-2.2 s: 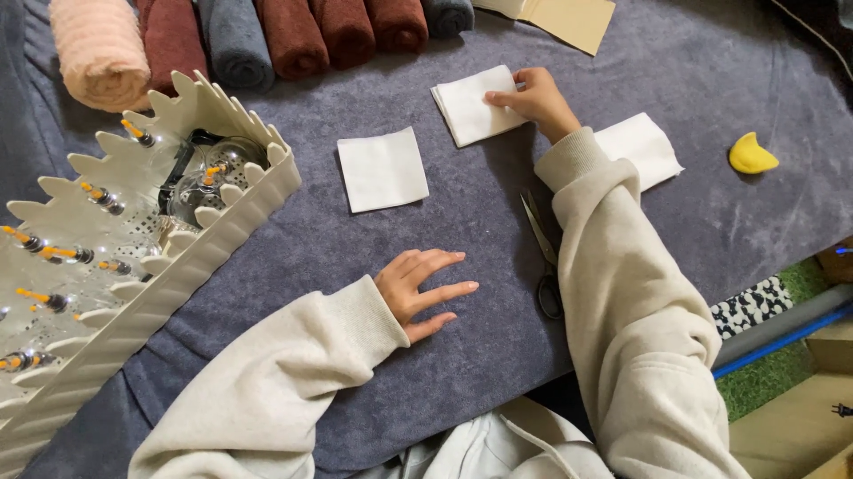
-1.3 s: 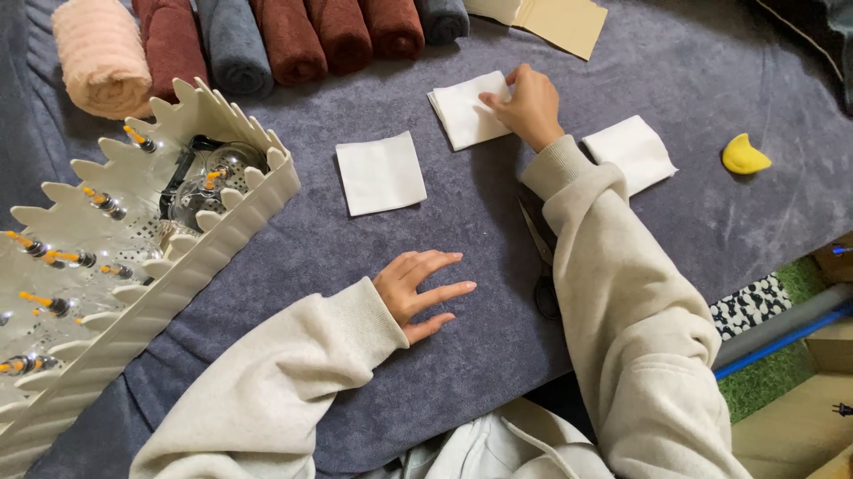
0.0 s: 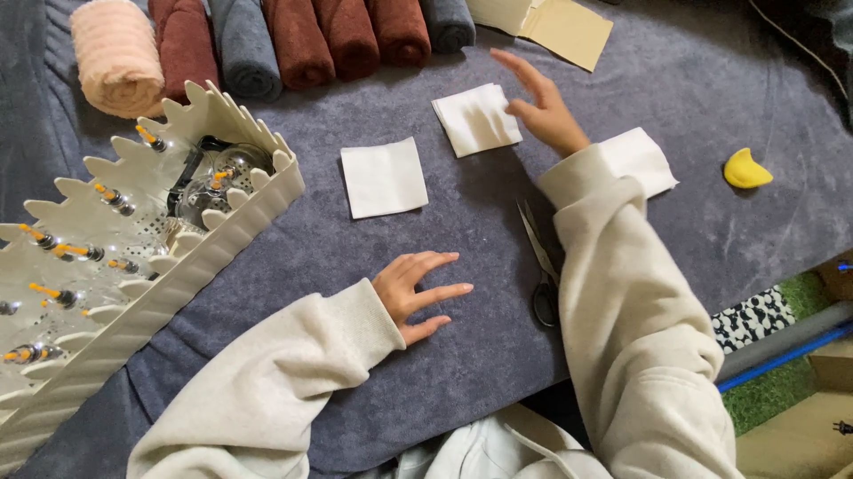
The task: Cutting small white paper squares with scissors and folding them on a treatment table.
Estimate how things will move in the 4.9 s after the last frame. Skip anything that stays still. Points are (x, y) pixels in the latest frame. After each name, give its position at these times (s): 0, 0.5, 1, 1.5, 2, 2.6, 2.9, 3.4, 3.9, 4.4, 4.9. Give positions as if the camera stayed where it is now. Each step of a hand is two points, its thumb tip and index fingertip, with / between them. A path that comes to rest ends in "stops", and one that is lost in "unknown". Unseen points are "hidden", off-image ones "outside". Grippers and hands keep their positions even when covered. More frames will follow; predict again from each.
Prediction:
stack of white paper squares: (477, 120) (473, 119) (449, 256) (433, 312) (433, 296) (438, 306) (438, 296) (442, 305) (440, 305) (439, 302) (432, 299)
left hand: (449, 315)/(467, 289) (447, 320)/(469, 292) (404, 271)/(317, 189) (432, 296)/(441, 272) (430, 284)/(442, 264) (432, 290)/(441, 269) (432, 290)/(438, 276) (431, 286)/(436, 268) (430, 286)/(436, 268) (436, 294)/(434, 263) (428, 284)/(428, 270)
right hand: (513, 110)/(492, 54) (492, 137)/(464, 117) (476, 249)/(460, 213) (461, 306)/(466, 278) (457, 287)/(468, 272) (455, 283)/(459, 272) (453, 285)/(460, 277) (450, 280)/(453, 270) (449, 280)/(451, 253) (456, 270)/(456, 265) (452, 273)/(458, 262)

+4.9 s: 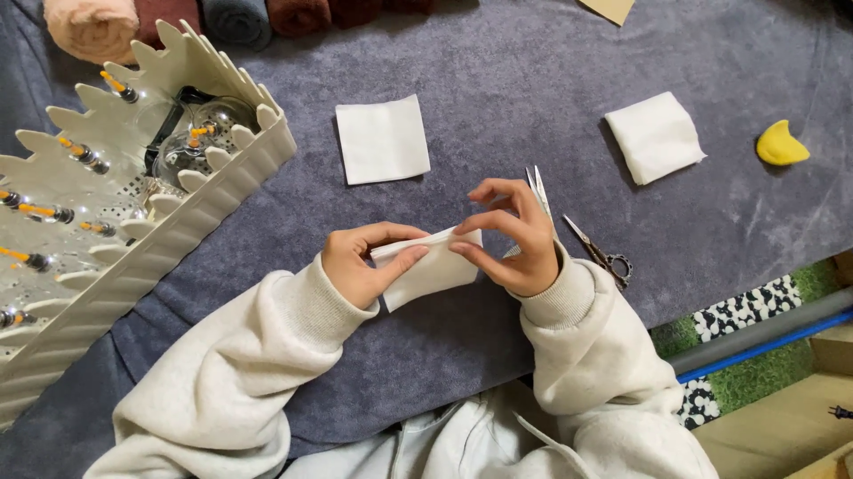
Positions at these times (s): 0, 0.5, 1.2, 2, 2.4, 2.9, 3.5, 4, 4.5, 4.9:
left hand: (425, 251)/(426, 237) (422, 247)/(425, 235) (421, 247)/(425, 237) (424, 248)/(432, 231) (426, 250)/(431, 236) (425, 248)/(426, 232) (425, 248)/(425, 220) (423, 240)/(426, 223) (422, 240)/(425, 225) (422, 241)/(428, 219)
right hand: (452, 240)/(460, 228) (446, 243)/(463, 229) (448, 240)/(464, 232) (453, 242)/(463, 235) (455, 241)/(463, 235) (458, 230)/(467, 197) (458, 226)/(462, 204) (443, 242)/(453, 228) (444, 244)/(458, 233) (449, 242)/(461, 237)

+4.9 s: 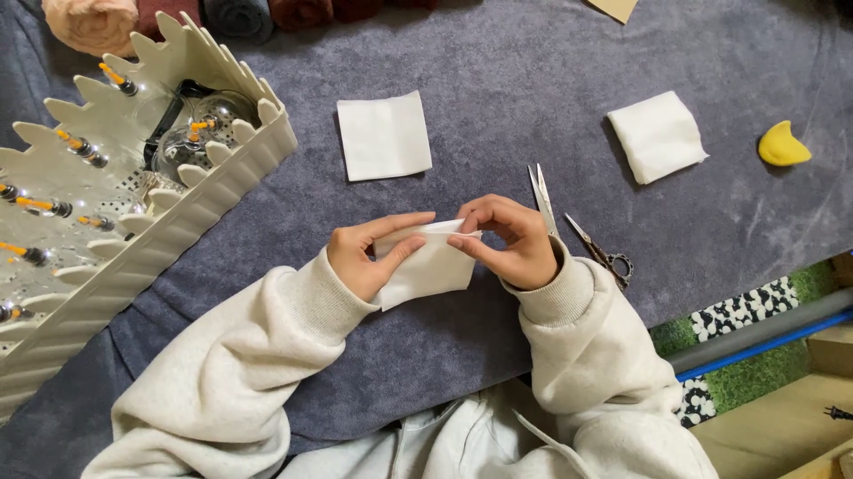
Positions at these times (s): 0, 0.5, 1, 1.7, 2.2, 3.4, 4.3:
stack of white paper squares: (428, 263) (431, 264) (432, 260) (437, 253) (435, 258) (437, 252) (477, 280)
left hand: (424, 239)/(431, 216) (422, 236)/(431, 220) (419, 232)/(424, 212) (409, 222)/(424, 201) (427, 242)/(430, 229) (407, 223)/(423, 215) (447, 299)/(444, 292)
right hand: (451, 240)/(464, 235) (451, 236)/(463, 232) (454, 234)/(464, 199) (459, 226)/(462, 219) (439, 251)/(448, 225) (490, 197)/(471, 207) (492, 262)/(487, 231)

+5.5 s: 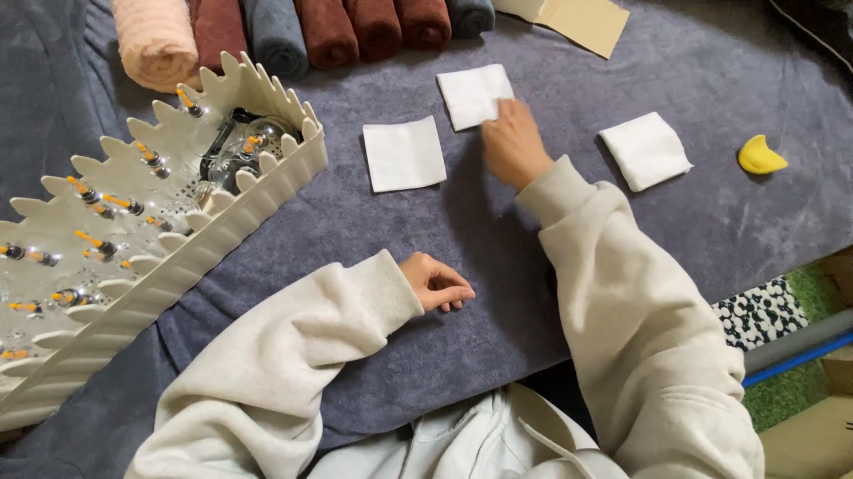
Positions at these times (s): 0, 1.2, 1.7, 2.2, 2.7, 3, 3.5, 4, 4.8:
folded white paper sheet: (404, 154) (400, 153) (403, 153) (443, 103) (467, 234) (472, 254) (472, 255) (466, 241) (469, 245)
left hand: (471, 294)/(473, 292) (466, 262)/(468, 254) (425, 228)/(403, 188) (422, 226)/(402, 187) (380, 183)/(393, 170) (385, 175)/(380, 148) (415, 232)/(399, 257) (436, 258)/(429, 261) (457, 264)/(460, 264)
right hand: (493, 140)/(493, 135) (391, 157)/(390, 158) (417, 132)/(410, 136) (474, 82)/(462, 81) (470, 273)/(471, 271) (463, 305)/(464, 287) (458, 297)/(463, 294) (481, 266)/(482, 260) (473, 272)/(469, 268)

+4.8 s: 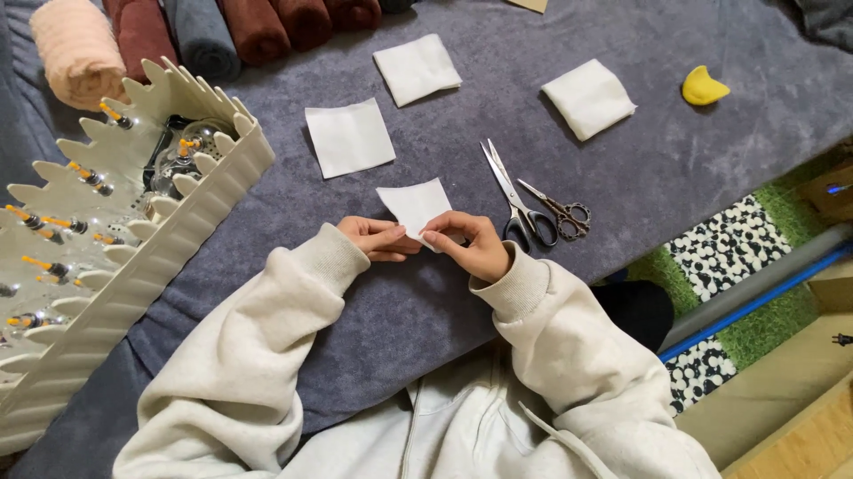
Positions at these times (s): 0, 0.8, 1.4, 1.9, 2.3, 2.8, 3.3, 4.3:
folded white paper sheet: (417, 210) (421, 212) (417, 204) (416, 195) (388, 196) (384, 199) (399, 210) (404, 200)
left hand: (408, 230)/(415, 231) (419, 241)/(419, 225) (403, 237)/(403, 222) (396, 239)/(397, 222) (361, 234)/(363, 224) (355, 220)/(352, 227) (380, 237)/(378, 228) (401, 220)/(399, 213)
right hand: (425, 236)/(422, 233) (419, 242)/(416, 241) (429, 242)/(429, 237) (430, 240)/(426, 237) (403, 240)/(401, 240) (407, 245)/(406, 242) (408, 249)/(410, 247) (403, 230)/(403, 227)

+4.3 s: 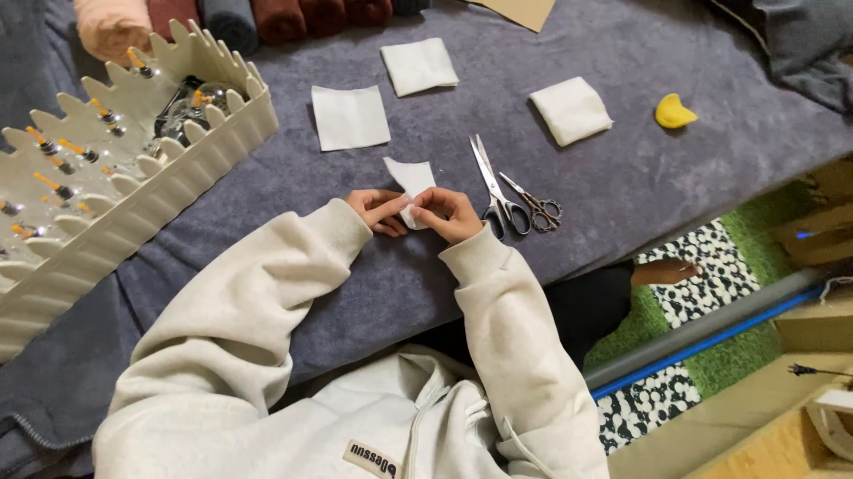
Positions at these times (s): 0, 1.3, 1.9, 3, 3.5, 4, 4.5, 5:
folded white paper sheet: (413, 185) (396, 173) (396, 173) (396, 173) (396, 173) (396, 168) stops
black-handled scissors: (496, 193) (496, 193) (496, 193) (504, 184) (486, 208) (456, 263) (433, 240) (427, 231)
left hand: (409, 202)/(407, 198) (337, 222)/(270, 167) (329, 221)/(280, 166) (378, 185)/(371, 145) (409, 206)/(416, 205) (398, 184)/(396, 201) (400, 187)/(399, 195) (398, 185)/(402, 191)
right hand: (410, 211)/(410, 208) (494, 171)/(502, 163) (507, 202)/(523, 199) (509, 211)/(526, 209) (497, 245)/(487, 255) (468, 286)/(469, 308) (440, 265)/(444, 283) (437, 255)/(438, 276)

